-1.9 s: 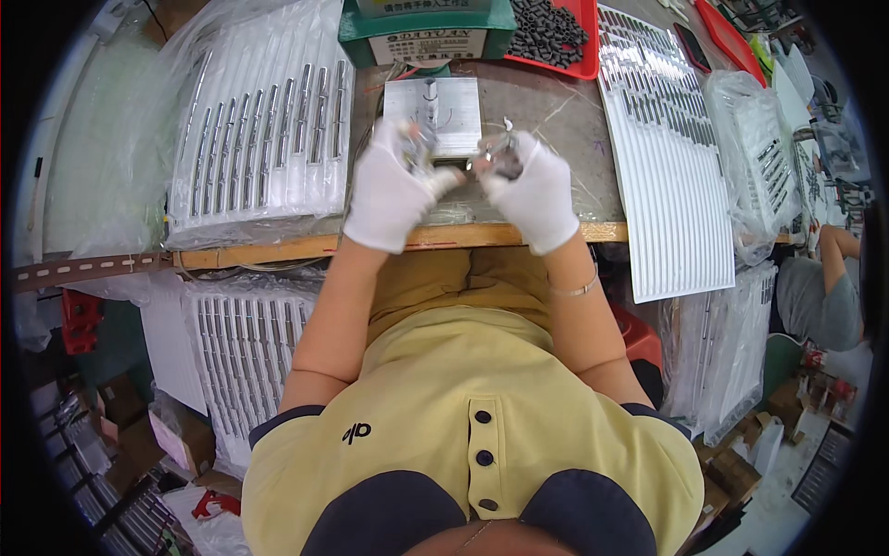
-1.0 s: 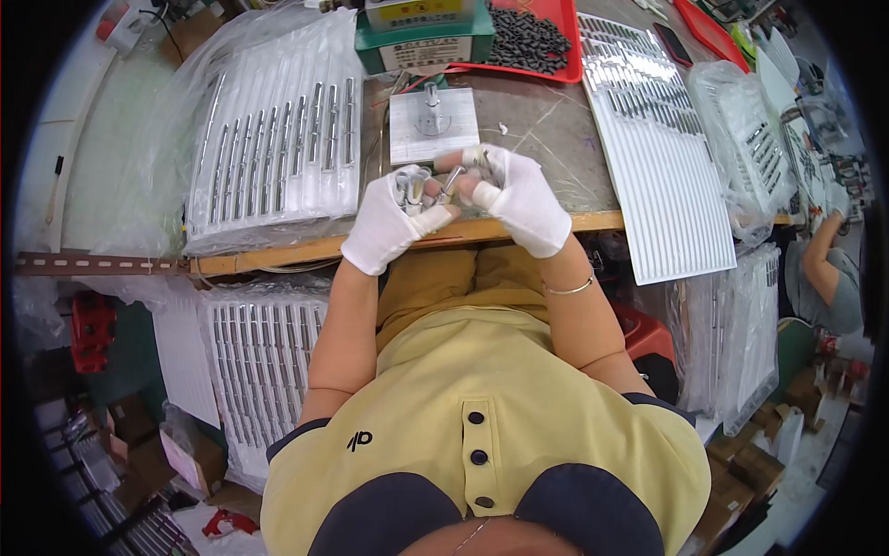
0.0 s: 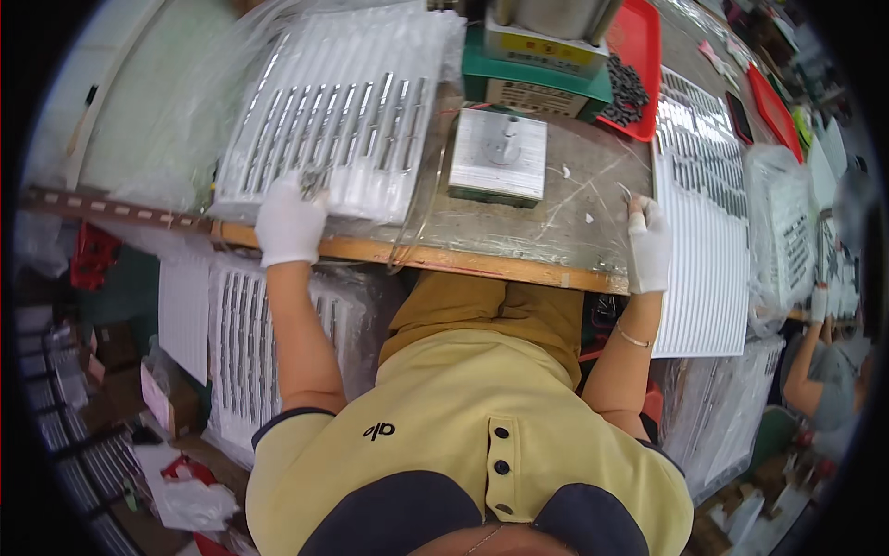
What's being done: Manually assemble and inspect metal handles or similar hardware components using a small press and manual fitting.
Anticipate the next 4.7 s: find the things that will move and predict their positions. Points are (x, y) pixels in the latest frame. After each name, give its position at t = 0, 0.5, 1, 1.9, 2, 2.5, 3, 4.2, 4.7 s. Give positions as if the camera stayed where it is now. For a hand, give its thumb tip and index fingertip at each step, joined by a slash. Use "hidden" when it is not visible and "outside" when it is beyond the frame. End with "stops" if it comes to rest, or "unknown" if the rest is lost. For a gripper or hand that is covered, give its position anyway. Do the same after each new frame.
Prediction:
metal tweezers: (628, 195) (621, 114) (629, 149) (678, 159) (683, 160) (693, 160) (573, 235) (513, 161) (532, 268)
bunch of chrome tubes: (311, 182) (286, 191) (503, 184) (512, 213) (505, 204) (507, 196) (504, 224) (422, 163) (478, 274)
short chrome sleeve: hidden hidden hidden hidden hidden (697, 164) (565, 210) hidden hidden
left hand: (330, 190)/(311, 183) (308, 196)/(300, 185) (521, 202)/(508, 185) (536, 233)/(534, 214) (532, 227)/(530, 205) (542, 211)/(537, 189) (535, 240)/(524, 221) (438, 178)/(429, 167) (502, 290)/(497, 272)
right hand: (632, 201)/(626, 197) (624, 118)/(626, 124) (619, 151)/(617, 148) (662, 205)/(659, 200) (681, 176)/(680, 178) (686, 175)/(690, 180) (556, 232)/(570, 213) (500, 169)/(525, 141) (519, 276)/(521, 264)

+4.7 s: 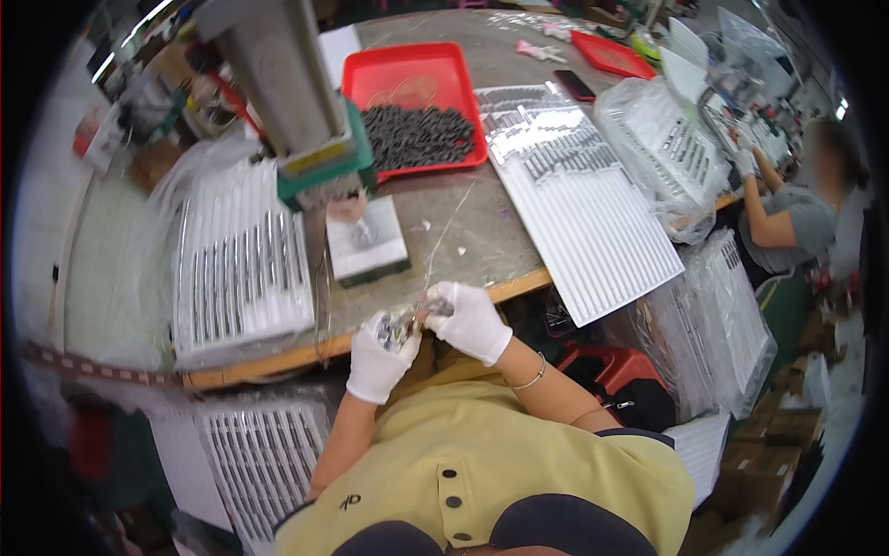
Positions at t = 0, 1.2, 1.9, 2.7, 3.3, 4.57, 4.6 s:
bunch of chrome tubes: (396, 329) (346, 548) (338, 552) (326, 554) outside stops
left hand: (421, 335)/(411, 322) (364, 550)/(347, 550) (355, 544)/(330, 548) (329, 547)/(320, 549) (330, 553)/(324, 551) outside outside
right hand: (425, 317)/(424, 306) (446, 226)/(448, 222) (440, 230)/(448, 230) stops

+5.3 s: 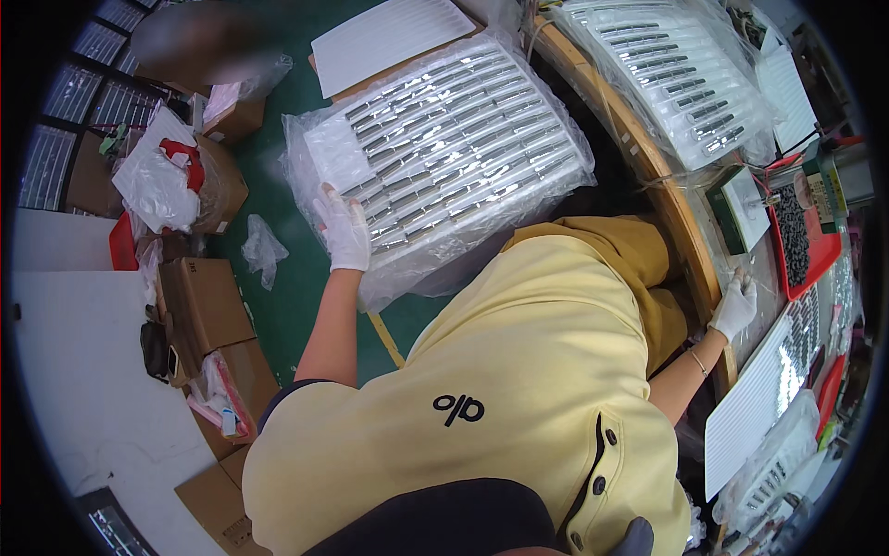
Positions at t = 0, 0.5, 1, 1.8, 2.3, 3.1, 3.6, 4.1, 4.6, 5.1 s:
metal tweezers: hidden (738, 281) (725, 278) (725, 279) (734, 277) (733, 277) (736, 279) (747, 297) (791, 299) (786, 304)
right hand: (741, 270)/(742, 274) (736, 272)/(737, 274) (725, 274)/(728, 276) (724, 275)/(727, 277) (735, 280)/(725, 277) (734, 282)/(723, 280) (734, 282)/(728, 276) (746, 299)/(745, 295) (791, 304)/(790, 304) (796, 299)/(793, 301)

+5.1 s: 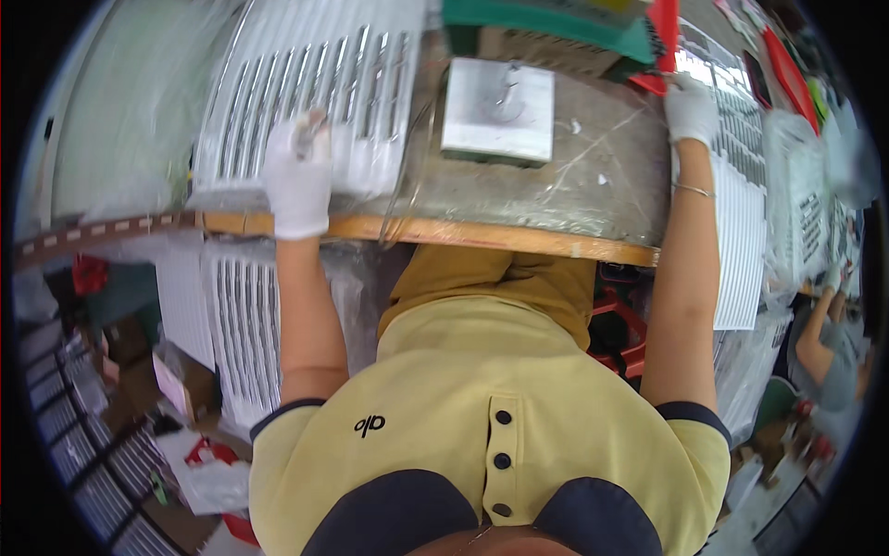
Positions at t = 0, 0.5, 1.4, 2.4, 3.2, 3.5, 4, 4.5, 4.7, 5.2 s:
metal tweezers: (657, 108) (654, 143) (591, 190) (684, 161) (540, 125) (495, 97) (529, 182) (635, 134) (647, 87) (626, 70)
bunch of chrome tubes: (314, 125) (281, 155) (539, 181) (525, 167) (482, 116) (414, 73) (480, 206) (247, 175) (250, 165) (422, 175)
short chrome sleeve: hidden hidden hidden (686, 155) (539, 107) (503, 80) (510, 189) hidden hidden hidden
black plastic insert: hidden (641, 129) (569, 186) (541, 166) hidden hidden hidden hidden hidden hidden
left hand: (321, 137)/(316, 121) (297, 159)/(278, 152) (545, 197)/(546, 176) (538, 184)/(532, 160) (498, 121)/(464, 75) (437, 87)/(417, 81) (504, 225)/(497, 203) (263, 170)/(243, 167) (266, 171)/(246, 169) (446, 188)/(437, 169)
right hand: (664, 75)/(663, 75) (667, 158)/(665, 149) (613, 198)/(611, 194) (683, 168)/(685, 157) (521, 129)/(536, 112) (495, 110)/(509, 89) (519, 197)/(510, 177) (640, 148)/(640, 139) (653, 96)/(654, 90) (640, 78)/(641, 80)

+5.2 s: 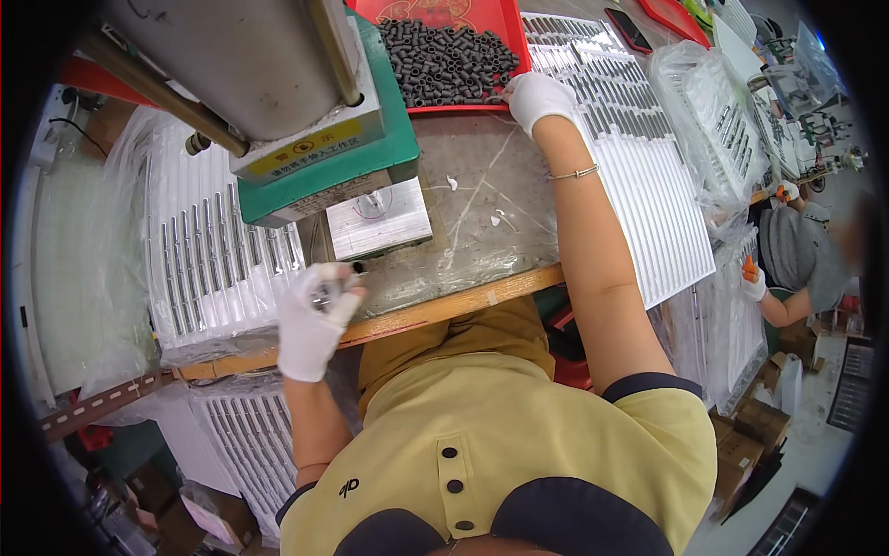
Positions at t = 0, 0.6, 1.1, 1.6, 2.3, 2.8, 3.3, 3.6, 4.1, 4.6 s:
metal tweezers: (499, 95) (489, 233) (520, 206) (551, 179) (541, 196) (474, 285) (447, 252) (369, 184) (417, 222) (471, 265)
bunch of chrome tubes: (333, 286) (437, 246) (417, 237) (400, 249) (429, 273) (415, 281) (376, 248) (318, 193) (360, 274) (347, 304)
short chrome sleeve: hidden hidden hidden (551, 171) (500, 207) (465, 267) (445, 241) (374, 173) (373, 250) hidden
black plastic insert: hidden (472, 231) (447, 234) (426, 230) (461, 266) (446, 264) hidden hidden hidden hidden
left hand: (357, 290)/(345, 276) (459, 251)/(448, 238) (455, 246)/(446, 221) (429, 258)/(422, 242) (463, 272)/(441, 263) (445, 279)/(429, 272) (427, 257)/(390, 220) (340, 192)/(327, 178) (380, 284)/(384, 266) (361, 302)/(348, 299)
right hand: (514, 96)/(517, 97) (507, 230)/(508, 225) (594, 129)/(606, 128) (556, 179)/(553, 169) (518, 208)/(498, 219) (468, 276)/(475, 263) (429, 260)/(433, 235) (371, 191)/(379, 168) (406, 239)/(410, 200) (459, 282)/(460, 250)

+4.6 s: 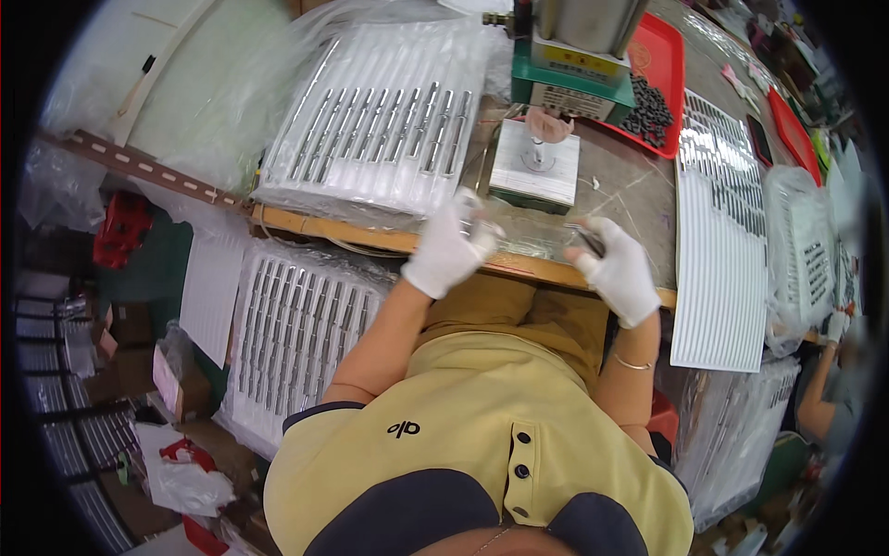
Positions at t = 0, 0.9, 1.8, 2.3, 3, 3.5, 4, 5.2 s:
metal tweezers: (588, 239) (637, 138) (609, 208) (604, 200) (647, 138) (727, 189) (728, 199) (692, 215)
bunch of chrome tubes: (472, 222) (296, 182) (548, 202) (541, 201) (526, 200) (536, 195) (540, 197) (533, 228)
short chrome sleeve: hidden hidden hidden hidden hidden hidden (736, 194) (645, 209)
black plastic insert: hidden hidden (595, 203) (578, 199) (554, 217) (563, 204) (568, 208) (561, 241)
left hand: (485, 226)/(475, 218) (310, 192)/(293, 172) (567, 225)/(553, 207) (561, 219)/(553, 203) (559, 219)/(554, 201) (557, 222)/(558, 200) (572, 215)/(566, 196) (564, 250)/(552, 235)
right hand: (574, 248)/(583, 225) (653, 145)/(651, 148) (623, 219)/(620, 211) (622, 209)/(620, 202) (653, 152)/(652, 145) (721, 185)/(726, 190) (730, 198)/(728, 199) (659, 219)/(647, 214)

